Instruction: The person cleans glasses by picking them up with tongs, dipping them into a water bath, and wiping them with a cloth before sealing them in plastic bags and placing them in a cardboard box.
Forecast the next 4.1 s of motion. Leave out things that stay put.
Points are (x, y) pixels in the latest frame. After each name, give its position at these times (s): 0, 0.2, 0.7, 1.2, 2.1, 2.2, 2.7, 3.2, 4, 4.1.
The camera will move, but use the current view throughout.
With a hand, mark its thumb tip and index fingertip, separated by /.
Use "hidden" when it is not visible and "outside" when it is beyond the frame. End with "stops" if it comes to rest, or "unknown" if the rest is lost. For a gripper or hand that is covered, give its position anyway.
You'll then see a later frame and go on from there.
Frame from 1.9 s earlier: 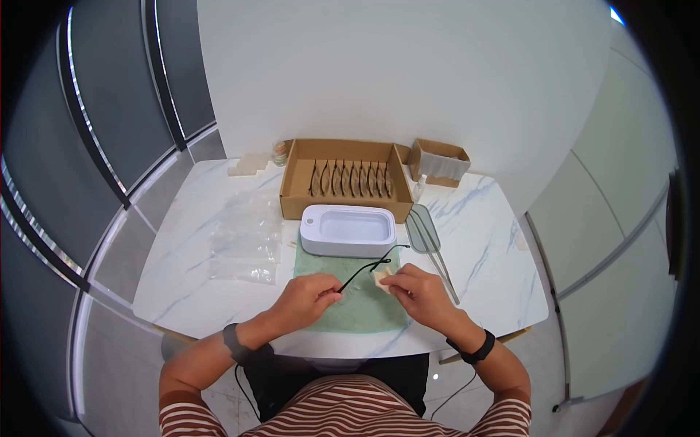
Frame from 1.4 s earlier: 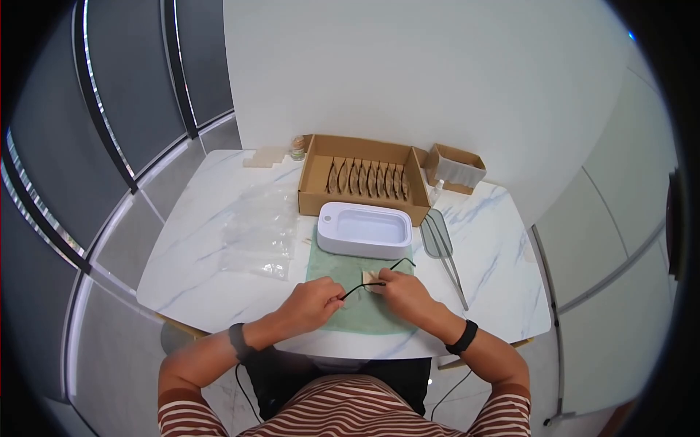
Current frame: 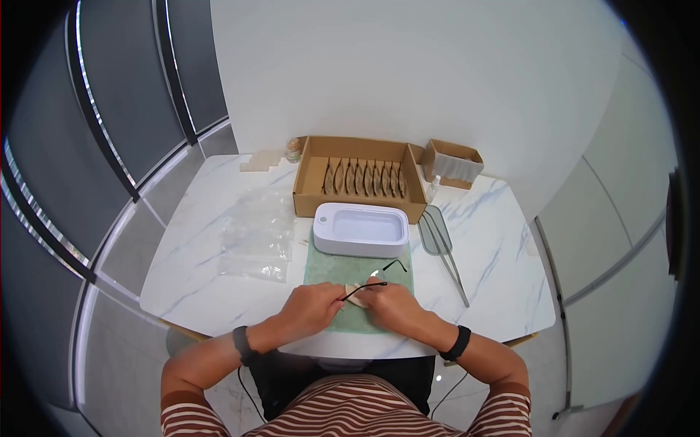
black-framed glasses: (365, 285) (367, 285) (370, 281) (368, 284) (364, 275) (361, 274) (389, 284) (383, 275) (323, 191) (321, 180)
beige cleaning cloth: (355, 294) (373, 280) (406, 290) (399, 294) (399, 291) (399, 295) (399, 258) (375, 274) (378, 289) (380, 289)
left hand: (341, 304)/(339, 299) (342, 303)/(341, 298) (346, 298)/(352, 288) (344, 292)/(350, 287) (349, 283)/(348, 279) (349, 285)/(343, 285) (382, 297)/(379, 306) (379, 286)/(381, 293) (320, 201)/(320, 205) (316, 190)/(315, 191)
right hand: (369, 306)/(361, 300) (382, 293)/(374, 284) (416, 294)/(410, 285) (408, 302)/(388, 271) (403, 302)/(403, 297) (404, 301)/(402, 296) (408, 268)/(404, 255) (394, 291)/(383, 278) (393, 294)/(381, 288) (396, 284)/(383, 278)

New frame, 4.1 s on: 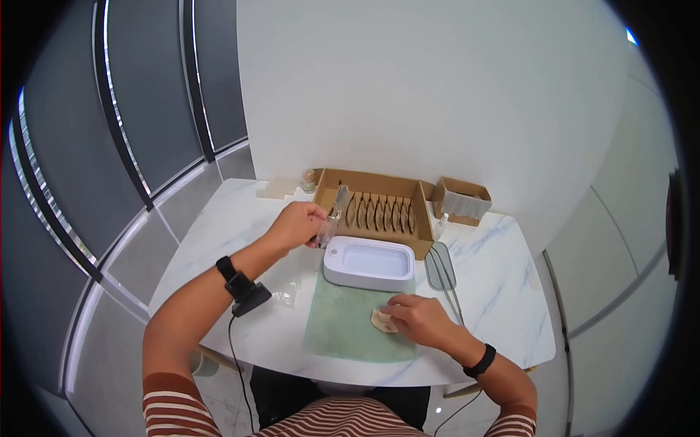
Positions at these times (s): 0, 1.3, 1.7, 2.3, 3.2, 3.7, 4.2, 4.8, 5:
left hand: (328, 224)/(328, 225) (332, 196)/(328, 198) (328, 208)/(327, 208) (348, 179)/(339, 177) (255, 247)/(260, 269) (257, 246)/(263, 270) (239, 211)/(231, 232) (274, 233)/(276, 222) (276, 244)/(278, 235)
right hand: (398, 317)/(386, 311) (369, 196)/(364, 193) (387, 209)/(383, 209) (441, 195)/(454, 201) (447, 260)/(458, 276) (442, 263)/(453, 279) (434, 254)/(445, 267) (359, 258)/(387, 265) (362, 260)/(387, 266)

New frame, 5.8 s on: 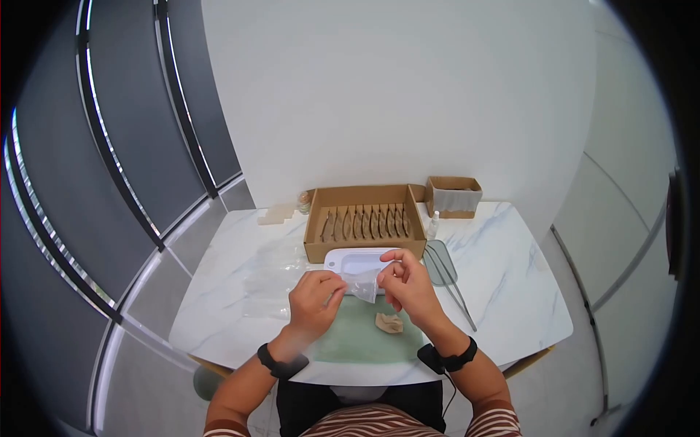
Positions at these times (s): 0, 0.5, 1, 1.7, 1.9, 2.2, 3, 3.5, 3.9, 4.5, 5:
black-framed glasses: (406, 221) (406, 221) (406, 221) (406, 221) (406, 221) (406, 221) (406, 221) (397, 220) (398, 221) (413, 211) (428, 230)
clear plastic bag: (359, 285) (388, 282) (385, 297) (351, 286) (355, 293) (357, 301) (356, 233) (339, 223) (342, 225) (367, 243) (373, 250)
left hand: (342, 288)/(341, 284) (374, 295)/(377, 282) (369, 300)/(383, 291) (333, 292)/(345, 290) (340, 303)/(351, 295) (364, 318)/(360, 281) (370, 242)/(361, 224) (352, 230)/(343, 213) (357, 232)/(347, 215) (379, 255)/(372, 234) (385, 261)/(377, 238)
right hand: (378, 276)/(382, 262) (405, 275)/(408, 254) (388, 285)/(387, 262) (363, 298)/(360, 298) (365, 308)/(363, 305) (371, 303)/(365, 296) (403, 215)/(403, 213) (402, 226)/(403, 223) (404, 226)/(406, 226) (425, 209)/(430, 214) (450, 236)/(453, 239)

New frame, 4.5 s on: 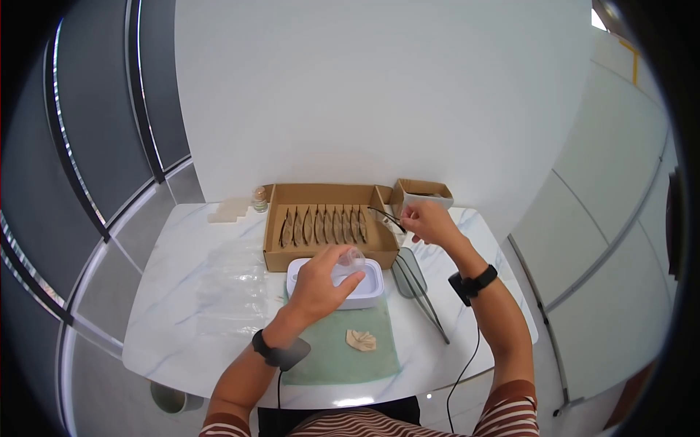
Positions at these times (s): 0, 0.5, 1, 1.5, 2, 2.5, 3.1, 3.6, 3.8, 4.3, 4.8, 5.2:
black-framed glasses: (388, 220) (412, 245) (418, 288) (414, 304) (398, 309) (372, 292) (339, 321) (337, 328) (340, 329) (378, 324) (447, 276) (456, 267)
clear plastic bag: (347, 263) (363, 272) (370, 281) (392, 302) (393, 305) (375, 295) (339, 323) (338, 330) (341, 331) (384, 324) (454, 268) (459, 258)
left hand: (359, 276)/(351, 251) (366, 283)/(357, 256) (369, 292)/(364, 264) (390, 317)/(389, 291) (389, 303)/(389, 294) (359, 285)/(356, 276) (331, 320)/(325, 301) (328, 312)/(328, 308) (329, 311)/(329, 309) (354, 288)/(356, 290) (424, 228)/(423, 233) (430, 225)/(430, 231)
right hand: (404, 221)/(409, 226) (436, 255)/(437, 258) (448, 292)/(449, 291) (442, 302)/(443, 301) (414, 289)/(407, 283) (378, 291)/(377, 269) (344, 313)/(340, 299) (342, 312)/(341, 307) (342, 312)/(342, 308) (383, 311)/(379, 298) (438, 301)/(435, 281) (450, 291)/(447, 275)

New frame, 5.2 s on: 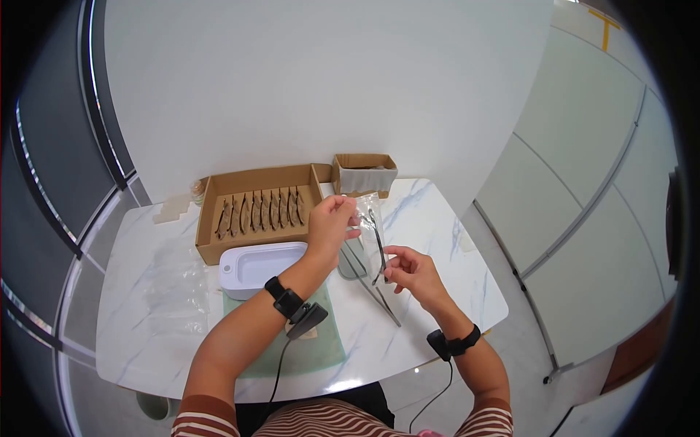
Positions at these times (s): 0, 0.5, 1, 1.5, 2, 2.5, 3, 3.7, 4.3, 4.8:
clear plastic bag: (177, 324) (177, 324) (177, 324) (177, 324) (177, 324) (177, 324) (179, 326) (223, 299) (259, 237) (247, 226)
left hand: (353, 199)/(355, 206) (362, 199)/(363, 203) (364, 200)/(365, 202) (356, 208)/(356, 204) (320, 191)/(324, 191) (174, 210)/(178, 211) (188, 336)/(185, 320) (222, 306)/(213, 296) (258, 252)/(254, 243) (279, 245)/(267, 210)
right hand: (385, 270)/(383, 252) (383, 252)/(390, 243) (387, 239)/(388, 239) (379, 248)/(381, 251) (386, 239)/(383, 240) (339, 233)/(337, 233) (224, 329)/(221, 327) (239, 297)/(234, 289) (272, 245)/(276, 232) (279, 242)/(283, 240)

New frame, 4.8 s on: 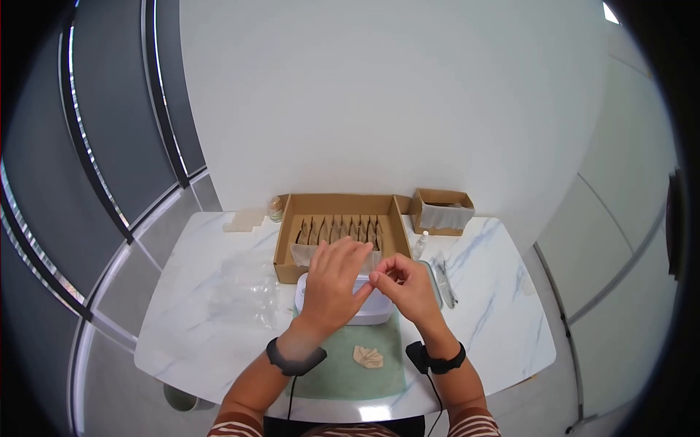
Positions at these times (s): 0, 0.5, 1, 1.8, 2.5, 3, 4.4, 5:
black-framed glasses: (380, 234) (380, 234) (380, 234) (380, 234) (380, 234) (381, 240) (408, 242) (400, 274)
clear plastic bag: (345, 258) (342, 273) (358, 274) (357, 267) (291, 240) (291, 237) (340, 263) (351, 273)
left hand: (371, 279)/(367, 246) (365, 286)/(366, 259) (366, 283)/(360, 253) (366, 283)/(353, 254) (313, 245)/(292, 225) (318, 248)/(295, 224) (353, 272)/(343, 249) (361, 281)/(354, 257)
right hand: (372, 276)/(375, 275) (364, 283)/(368, 279) (365, 282)/(360, 278) (366, 278)/(362, 277) (385, 230)/(387, 224) (383, 239)/(386, 246) (438, 241)/(441, 248) (429, 269)/(436, 272)

